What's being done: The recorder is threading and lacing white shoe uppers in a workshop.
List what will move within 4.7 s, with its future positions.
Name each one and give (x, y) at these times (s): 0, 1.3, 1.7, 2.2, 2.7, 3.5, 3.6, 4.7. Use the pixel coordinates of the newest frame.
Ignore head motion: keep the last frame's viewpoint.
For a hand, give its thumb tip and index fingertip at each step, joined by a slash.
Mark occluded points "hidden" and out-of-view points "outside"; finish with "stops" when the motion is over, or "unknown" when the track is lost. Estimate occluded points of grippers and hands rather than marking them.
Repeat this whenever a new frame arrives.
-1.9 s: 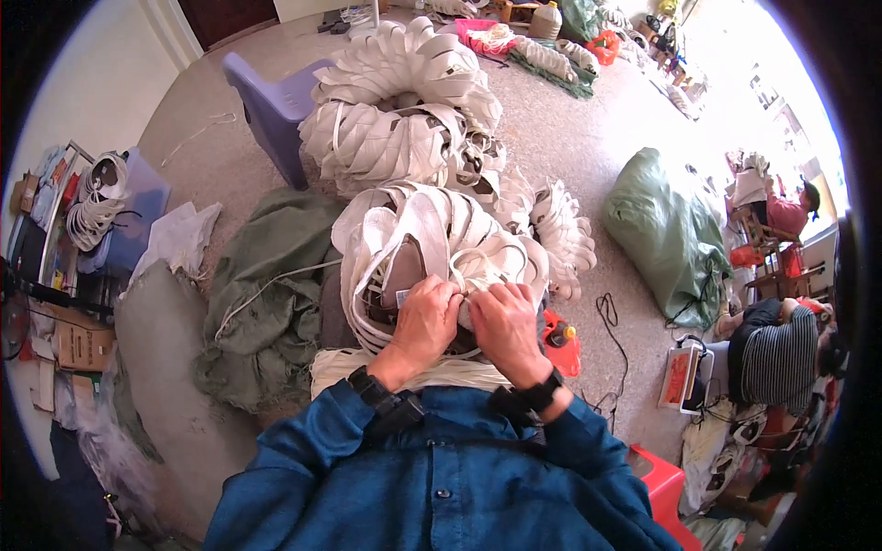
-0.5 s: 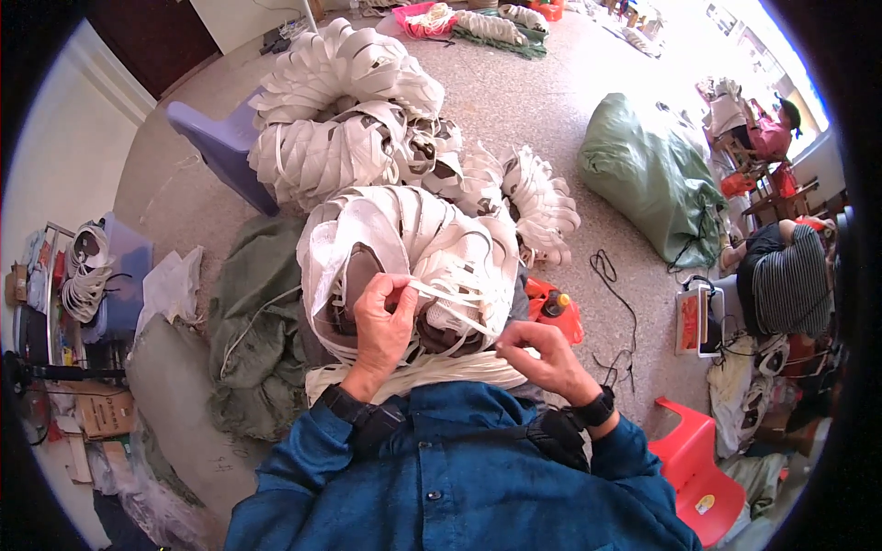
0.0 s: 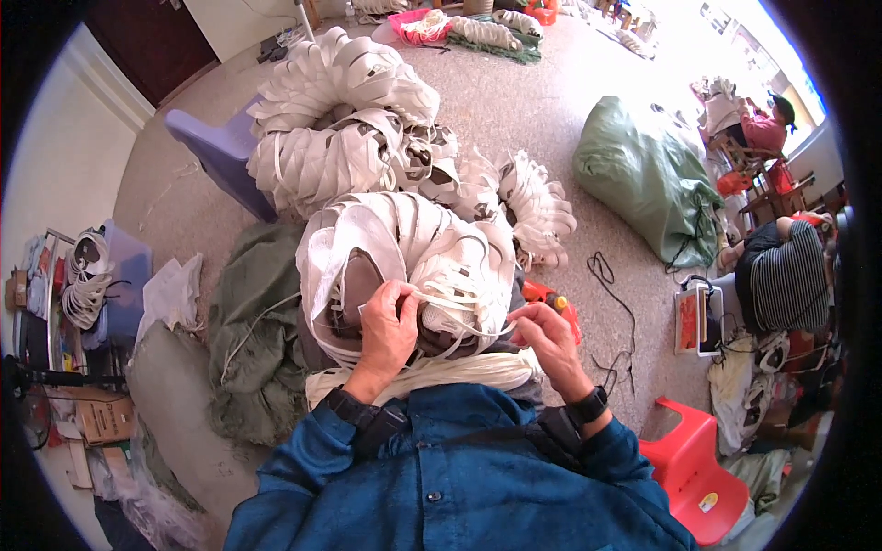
white shoe upper: (356, 273) (363, 286) (432, 258) (460, 270) (459, 260) (463, 285) stops
left hand: (415, 295)/(411, 294) (397, 375)/(400, 360) (368, 343)/(357, 332) (419, 313)/(412, 284) (423, 286)/(418, 278) outside outside outside
right hand: (518, 324)/(511, 319) (366, 306)/(362, 289) (437, 315)/(427, 301) (492, 312)/(503, 292) (468, 318)/(487, 279) (504, 339)/(517, 312) stops

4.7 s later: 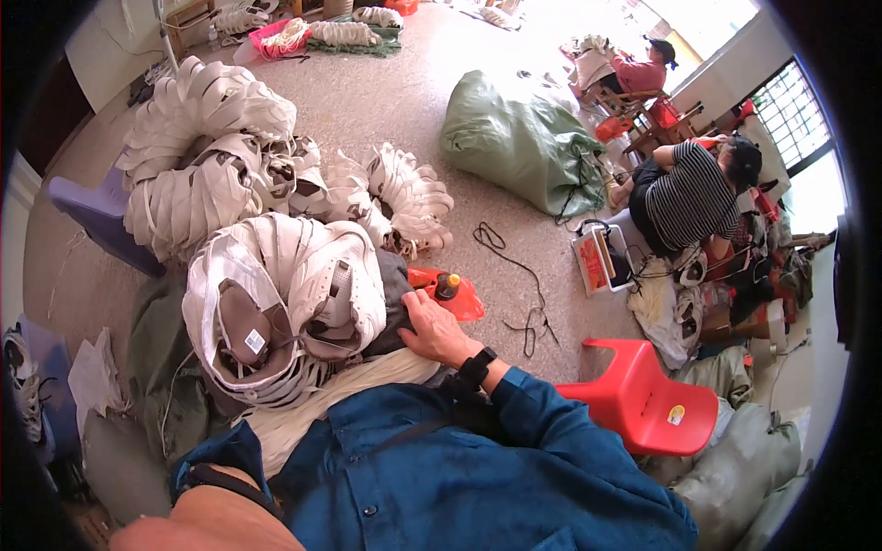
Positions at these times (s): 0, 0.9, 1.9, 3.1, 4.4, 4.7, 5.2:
white shoelace: hidden (369, 371) (372, 368) (323, 362) (360, 294) stops
right hand: (403, 331)/(409, 304) (400, 355)/(401, 352) (385, 361)/(385, 356) (447, 322)/(423, 327) (369, 283)/(368, 287) (367, 279)/(366, 285) (371, 275)/(377, 274)

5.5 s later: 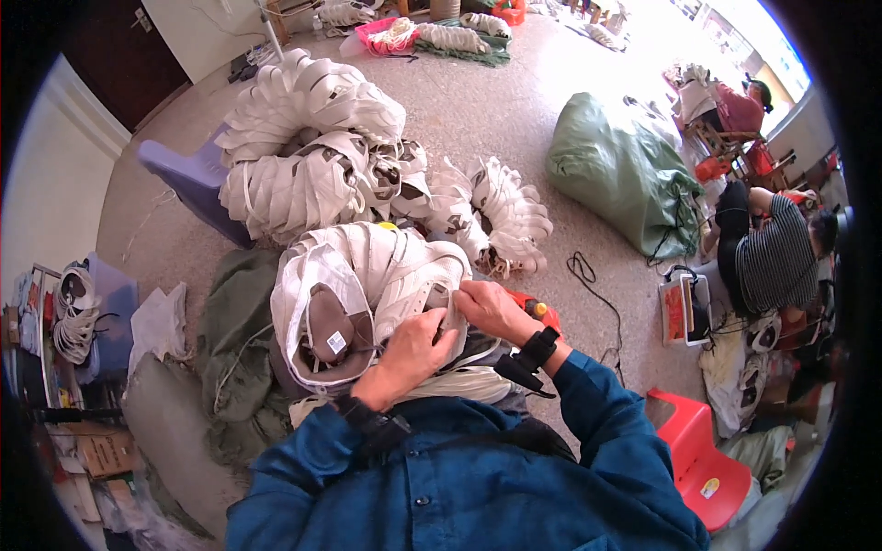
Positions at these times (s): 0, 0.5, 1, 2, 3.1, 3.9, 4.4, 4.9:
white shoelace: (451, 306) (436, 343) (439, 353) (484, 324) (480, 351) (438, 318) (447, 301) (458, 310)
left hand: (454, 333)/(449, 317) (391, 327)/(378, 325) (436, 309)/(430, 304) (417, 316)/(404, 291) (445, 357)/(446, 352) (431, 323)/(427, 324) (423, 265)/(417, 238) (436, 318)/(458, 293)
right hand: (457, 293)/(465, 301) (439, 299)/(452, 302) (449, 308)/(460, 308) (546, 304)/(521, 281) (517, 336)/(511, 324) (446, 330)/(443, 322) (434, 342)/(434, 334) (451, 349)/(452, 341)

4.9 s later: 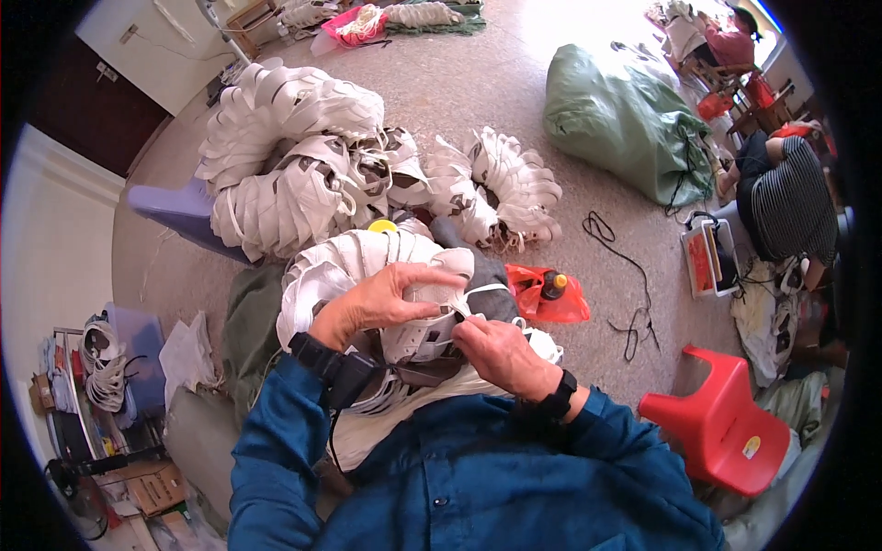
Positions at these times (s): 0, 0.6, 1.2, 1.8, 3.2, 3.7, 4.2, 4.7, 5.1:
white shoe upper: (430, 314) (437, 319) (434, 322) (434, 322) (431, 316) (428, 327) (426, 370) (433, 309) (436, 312)
white shoelace: (466, 303) (459, 304) (456, 306) (456, 305) (446, 282) (433, 275) (466, 278) (486, 270) (469, 293)
left hand: (441, 317)/(461, 286) (438, 310)/(453, 291) (443, 312)/(453, 292) (446, 308)/(454, 293) (439, 276)/(455, 272) (434, 304)/(441, 291) (438, 297)/(446, 296) (391, 288)/(396, 281) (426, 281)/(425, 283)
right hand: (464, 346)/(464, 337) (474, 301)/(469, 307) (465, 312)/(465, 322) (466, 314)/(466, 324) (446, 297)/(437, 272) (404, 221)/(409, 217) (456, 266)/(453, 254) (628, 216)/(611, 214) (566, 281)/(565, 270)

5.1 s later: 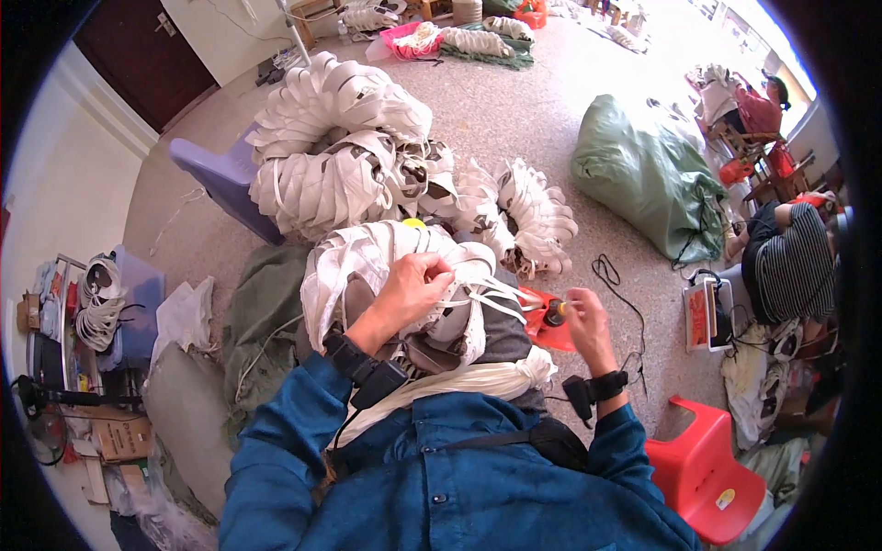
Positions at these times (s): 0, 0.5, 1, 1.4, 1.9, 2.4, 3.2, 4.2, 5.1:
white shoe upper: (452, 306) (454, 303) (458, 302) (442, 297) (452, 298) (440, 280) (447, 281) (456, 294) (458, 291)
left hand: (448, 276)/(447, 278) (453, 273)/(450, 270) (456, 286)/(451, 281) (444, 277)/(443, 275) (438, 294)/(443, 276) (414, 276)/(419, 265) (426, 277)/(425, 279) (442, 287)/(437, 279) (454, 307)/(453, 303)
right hand: (571, 302)/(571, 292) (467, 343)/(483, 324) (471, 340)/(486, 319) (445, 316)/(454, 302) (448, 339)/(474, 314) (457, 318)/(463, 294) (433, 289)/(438, 291) (465, 379)/(470, 398) (519, 295)/(514, 293)

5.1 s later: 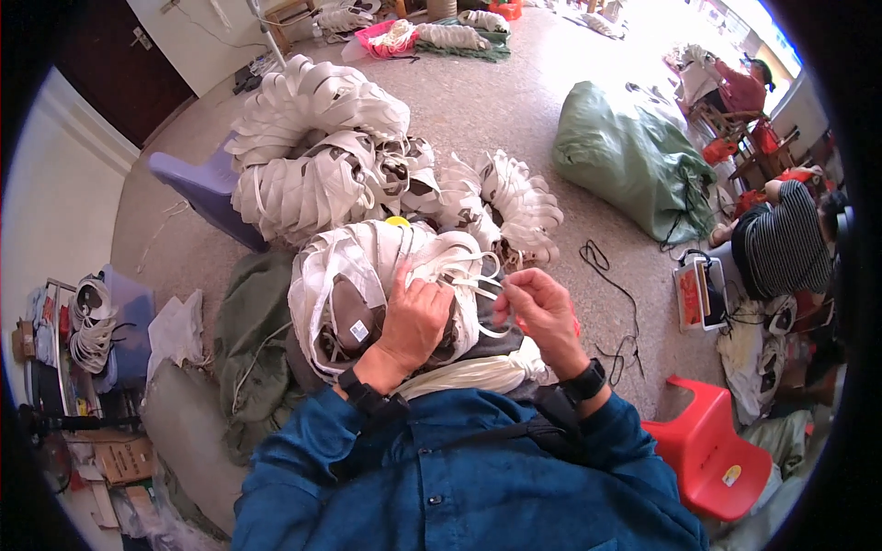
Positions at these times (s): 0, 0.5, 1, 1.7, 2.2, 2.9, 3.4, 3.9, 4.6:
white shoe upper: (446, 287) (429, 278) (429, 278) (451, 287) (447, 289) (448, 287) (443, 284) (451, 290) (447, 290)
white shoelace: (480, 287) (419, 304) (413, 319) (446, 317) (436, 365) (469, 298) (457, 285) (448, 341) (438, 323)
left hand: (444, 303)/(443, 299) (390, 324)/(393, 315) (383, 327)/(386, 311) (459, 313)/(427, 267) (458, 312)/(424, 263) (466, 351)/(468, 344) (466, 350)/(469, 341) (479, 435)/(481, 451) (476, 399)/(470, 392)
right hand: (509, 287)/(503, 285) (410, 307)/(407, 301) (407, 325)/(401, 317) (411, 395)/(398, 386) (440, 490)/(426, 495) (497, 262)/(494, 263) (463, 227)/(462, 216) (462, 256)/(469, 245) (447, 260)/(449, 266)

